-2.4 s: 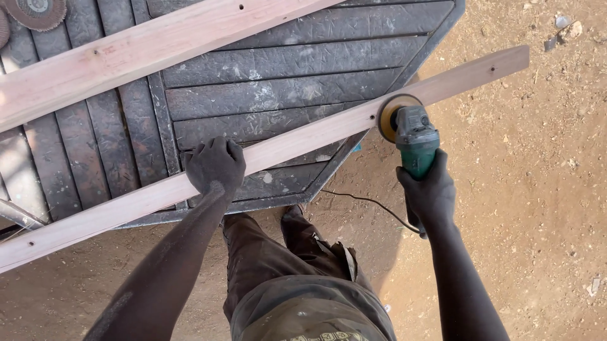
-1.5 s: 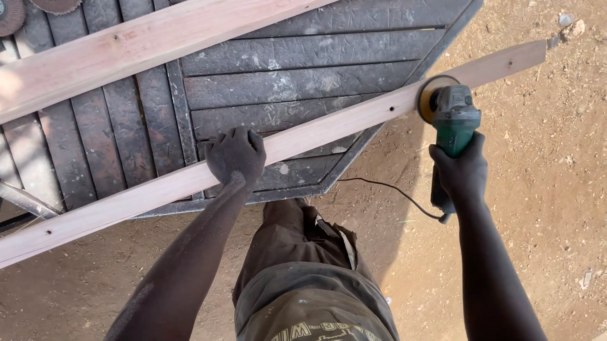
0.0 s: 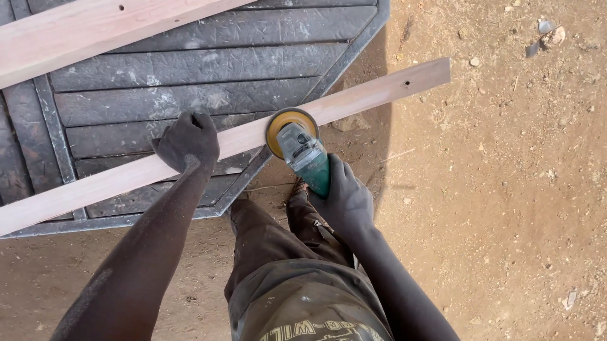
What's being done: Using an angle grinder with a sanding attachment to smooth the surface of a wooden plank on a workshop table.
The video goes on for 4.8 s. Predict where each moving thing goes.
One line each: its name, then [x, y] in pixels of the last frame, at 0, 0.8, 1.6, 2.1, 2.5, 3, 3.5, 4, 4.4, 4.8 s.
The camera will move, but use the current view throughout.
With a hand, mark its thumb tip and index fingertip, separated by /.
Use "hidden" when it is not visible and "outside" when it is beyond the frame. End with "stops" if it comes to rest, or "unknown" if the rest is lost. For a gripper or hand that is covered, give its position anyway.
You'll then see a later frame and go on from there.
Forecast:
green angle grinder with yellow sanding disc: [312, 168] [323, 152] [339, 135] [406, 121] [461, 100] [480, 87] [404, 126] [465, 120] [421, 139] [457, 118]
narrow pale wooden plank with holes: [128, 176] [98, 184] [98, 183] [105, 182] [107, 179] [105, 179] [107, 178] [114, 176] stops
right hand: [311, 190]/[332, 156] [322, 176]/[343, 143] [332, 158]/[357, 127] [390, 141]/[419, 117] [435, 114]/[470, 105] [456, 99]/[485, 102] [390, 143]/[421, 123] [439, 132]/[475, 122] [406, 155]/[435, 141] [431, 130]/[460, 131]

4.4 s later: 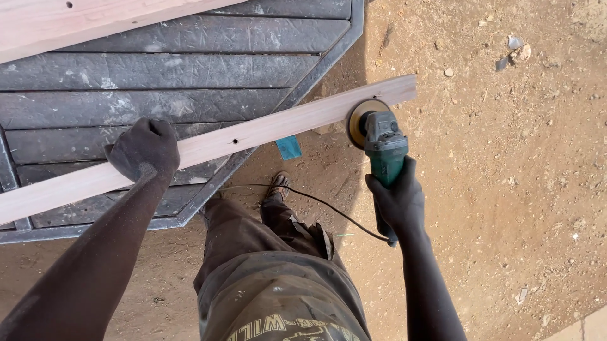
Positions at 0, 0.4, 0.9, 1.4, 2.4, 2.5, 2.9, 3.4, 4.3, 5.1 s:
green angle grinder with yellow sanding disc: [386, 162] [420, 144] [410, 149] [349, 159] [294, 174] [320, 160] [411, 141] [176, 191] [200, 213] [134, 209]
narrow pale wooden plank with holes: [61, 189] [63, 191] [64, 190] [67, 187] [57, 195] [59, 189] [56, 192] [46, 192] [78, 180] [129, 152]
left hand: [156, 124]/[157, 137] [152, 119]/[159, 136] [152, 122]/[158, 134] [154, 122]/[156, 134] [154, 123]/[155, 134] [155, 122]/[156, 134] [152, 121]/[156, 134] outside outside [57, 264]/[55, 269]
right hand: [370, 177]/[399, 164] [395, 154]/[423, 155] [386, 162]/[416, 156] [341, 180]/[366, 154] [294, 194]/[314, 159] [312, 186]/[336, 154] [385, 152]/[418, 145] [162, 218]/[192, 187] [170, 225]/[216, 211] [112, 233]/[153, 204]

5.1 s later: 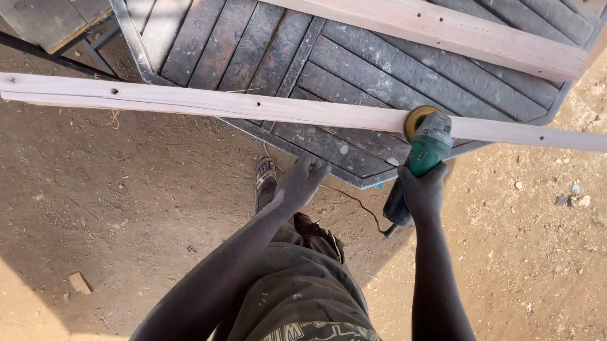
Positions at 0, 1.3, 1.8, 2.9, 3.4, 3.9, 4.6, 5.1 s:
green angle grinder with yellow sanding disc: [423, 158] [161, 122] [59, 117] [372, 233] [352, 193] [225, 126] [70, 92] [7, 85]
narrow pale wooden plank with holes: [365, 117] [365, 117] [365, 117] [352, 123] [343, 101] stops
left hand: [326, 168]/[317, 170] [193, 172]/[185, 158] [137, 163]/[137, 167] [237, 113]/[235, 82] [298, 165]/[289, 167] [205, 147]/[245, 168] [68, 114]/[119, 141] [33, 112]/[71, 126]
right hand: [397, 166]/[428, 162] [99, 140]/[149, 117] [1, 146]/[30, 104] [362, 237]/[365, 239] [329, 193]/[343, 195] [202, 151]/[227, 147] [41, 128]/[72, 117] outside

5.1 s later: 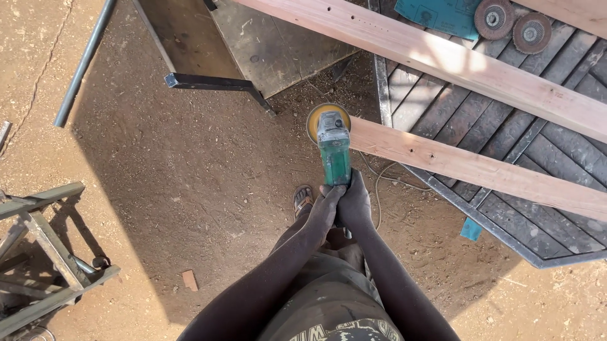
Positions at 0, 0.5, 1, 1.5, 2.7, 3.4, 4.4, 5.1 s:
green angle grinder with yellow sanding disc: [335, 161] [333, 165] [344, 169] [393, 189] [396, 177] [348, 135] [340, 123] [382, 153]
left hand: [348, 184]/[344, 188] [351, 188]/[349, 193] [359, 196]/[359, 203] [393, 214]/[375, 217] [398, 201]/[382, 206] [356, 155]/[352, 166] [349, 141]/[356, 151] [385, 174]/[375, 183]
right hand: [327, 185]/[342, 175] [321, 191]/[341, 178] [326, 193]/[350, 183] [363, 200]/[384, 205] [362, 189]/[384, 188] [324, 157]/[345, 154] [329, 143]/[349, 141] [361, 170]/[382, 169]

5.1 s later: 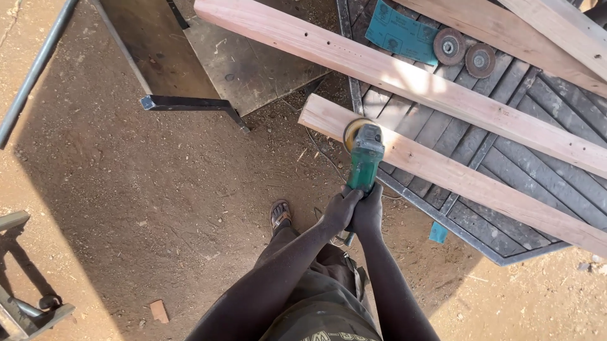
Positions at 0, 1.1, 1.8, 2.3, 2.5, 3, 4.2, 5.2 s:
green angle grinder with yellow sanding disc: [363, 169] [432, 190] [390, 122] [382, 127] [416, 162] [401, 143] [442, 195] [446, 187]
left hand: [367, 189]/[357, 197] [434, 206]/[404, 206] [392, 141]/[368, 155] [395, 140]/[375, 157] [423, 176]/[400, 188] [407, 159]/[385, 172] [443, 205]/[413, 212] [446, 198]/[416, 207]
right hand: [347, 187]/[366, 185] [398, 193]/[413, 194] [370, 129]/[390, 139] [366, 137]/[384, 137] [402, 172]/[412, 178] [384, 157]/[402, 159] [423, 196]/[433, 210] [433, 193]/[443, 200]

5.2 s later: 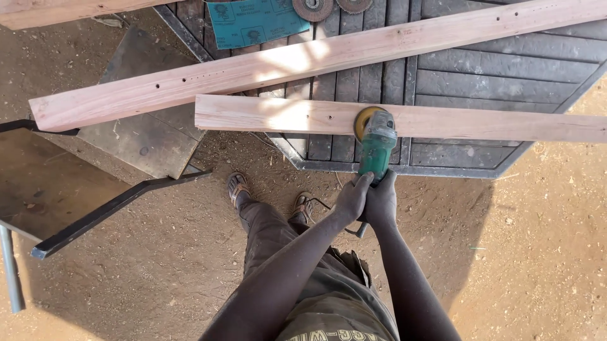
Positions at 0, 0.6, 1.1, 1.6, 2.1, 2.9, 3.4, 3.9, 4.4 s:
green angle grinder with yellow sanding disc: [375, 157] [313, 135] [264, 136] [387, 142] [357, 152] [436, 157] [367, 144] [446, 144] [408, 157]
left hand: [378, 170]/[366, 185] [319, 146]/[317, 158] [275, 149]/[282, 156] [388, 153]/[374, 167] [358, 164]/[349, 177] [293, 140]/[277, 120] [241, 138]/[216, 114] [231, 119]/[197, 103] [211, 116]/[193, 111]
right hand: [359, 176]/[378, 174] [301, 160]/[321, 157] [266, 160]/[281, 152] [373, 158]/[389, 160] [345, 173]/[363, 166] [412, 167]/[435, 171] [357, 166]/[379, 159] [421, 150]/[446, 158] [396, 176]/[418, 173]

